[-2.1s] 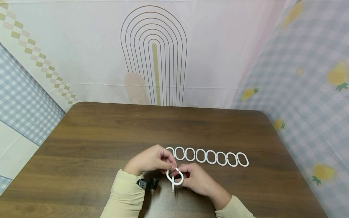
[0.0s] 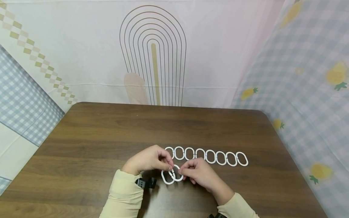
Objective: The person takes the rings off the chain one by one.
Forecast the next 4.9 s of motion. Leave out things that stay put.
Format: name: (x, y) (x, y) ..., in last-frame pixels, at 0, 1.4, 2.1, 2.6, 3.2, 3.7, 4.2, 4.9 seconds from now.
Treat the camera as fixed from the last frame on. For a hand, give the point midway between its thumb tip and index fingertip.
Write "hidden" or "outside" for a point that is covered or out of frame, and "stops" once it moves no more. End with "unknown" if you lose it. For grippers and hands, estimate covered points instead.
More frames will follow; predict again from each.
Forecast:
white plastic C-shaped ring: (168, 176) (167, 180) (164, 175) (158, 169) (156, 166) (156, 164) (155, 164) (155, 159)
left hand: (173, 168) (173, 173) (169, 168) (162, 163) (160, 160) stops

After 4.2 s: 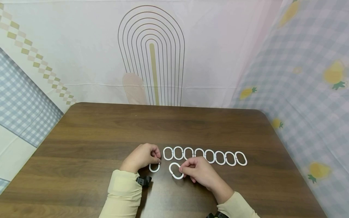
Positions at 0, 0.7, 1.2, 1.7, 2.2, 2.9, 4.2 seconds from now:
white plastic C-shaped ring: (154, 165) (154, 160) (154, 157) (154, 155) hidden hidden hidden
white plastic C-shaped ring: (176, 171) (176, 171) (176, 171) (176, 171) (176, 171) (179, 166) (200, 155)
left hand: (161, 160) (158, 158) (159, 157) (159, 155) (163, 152) (164, 152) (166, 152)

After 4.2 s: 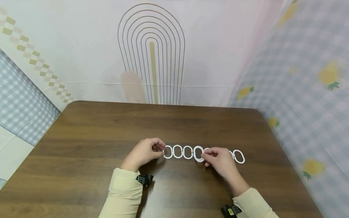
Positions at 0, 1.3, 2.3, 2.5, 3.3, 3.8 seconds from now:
white plastic C-shaped ring: (199, 154) (218, 155) (236, 156) (239, 156) (248, 156) (249, 158)
right hand: (203, 155) (223, 156) (240, 158) (243, 158) (254, 158) (254, 160)

